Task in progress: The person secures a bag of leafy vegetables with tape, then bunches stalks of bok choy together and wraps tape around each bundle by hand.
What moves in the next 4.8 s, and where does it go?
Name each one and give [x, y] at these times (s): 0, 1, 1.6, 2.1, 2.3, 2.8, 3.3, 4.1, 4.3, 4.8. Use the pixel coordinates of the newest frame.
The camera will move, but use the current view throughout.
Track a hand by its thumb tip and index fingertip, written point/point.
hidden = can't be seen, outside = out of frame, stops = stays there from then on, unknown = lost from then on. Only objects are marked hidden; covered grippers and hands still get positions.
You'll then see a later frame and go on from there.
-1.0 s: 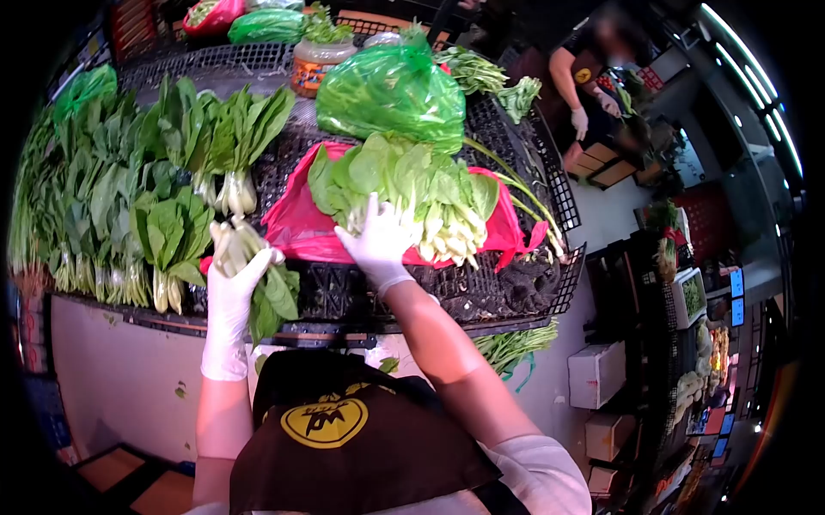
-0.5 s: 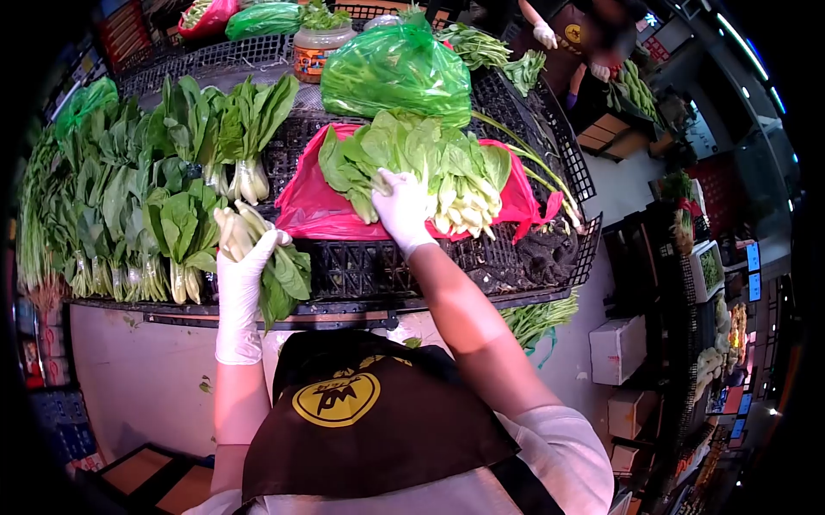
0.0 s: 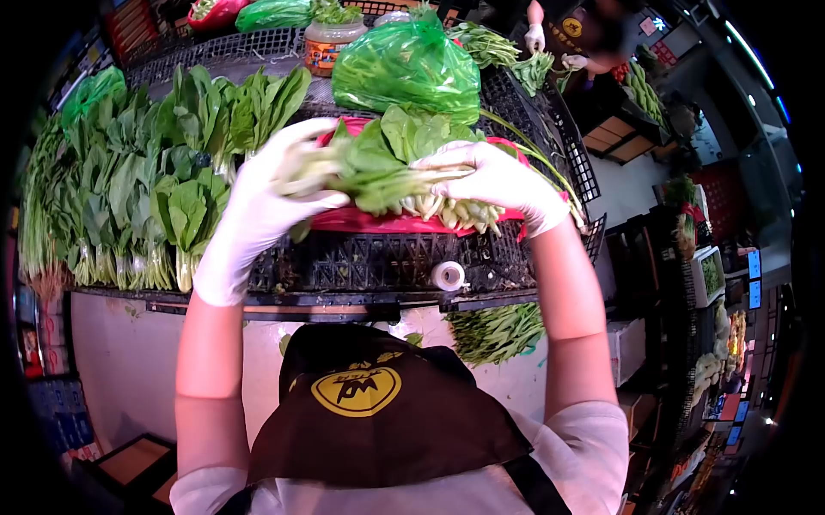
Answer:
large bunch of bok choy: [309, 174] [341, 247] [274, 261] [272, 255] [271, 254] [281, 251] [268, 256] [281, 240] [282, 232] [288, 233]
leafy handful of bok choy: [356, 161] [356, 161] [356, 161] [359, 163] [370, 152] [353, 175] stops
left hand: [336, 199]/[331, 128] [345, 215]/[334, 180] [256, 230]/[264, 213] [255, 228]/[260, 210] [255, 227]/[259, 209] [264, 215]/[269, 199] [246, 224]/[248, 203] [266, 203]/[275, 191] [267, 193]/[284, 190] [270, 192]/[288, 190]
right hand: [440, 195]/[418, 171] [327, 199]/[320, 184] [381, 188]/[407, 185] [381, 205]/[382, 183] [387, 178]/[391, 155] [378, 190]/[408, 171] [382, 198]/[395, 185] [439, 297]/[433, 303] [484, 358]/[480, 360] [500, 350]/[503, 350]

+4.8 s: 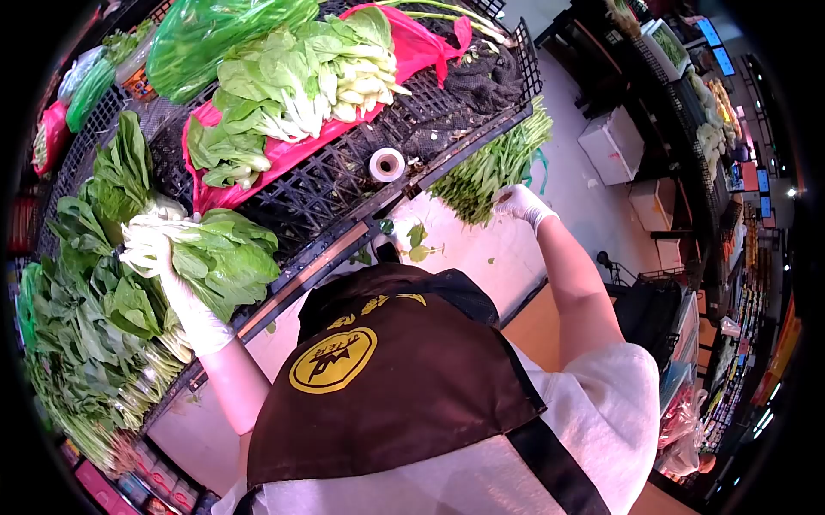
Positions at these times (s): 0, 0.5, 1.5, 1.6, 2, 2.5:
large bunch of bok choy: [204, 252] [188, 293] [197, 309] [194, 304] [149, 277] [222, 227]
leafy handful of bok choy: [227, 149] [227, 149] [196, 140] [180, 132] [160, 136] hidden
left hand: [159, 238]/[178, 217] [143, 291]/[155, 269] [153, 310]/[154, 287] [154, 306]/[157, 283] [122, 252]/[107, 230] [145, 210]/[169, 171]
right hand: [489, 204]/[493, 203] [377, 183]/[378, 169] [214, 174]/[206, 157] [195, 138]/[189, 117] [109, 82]/[110, 87] [145, 214]/[158, 206]

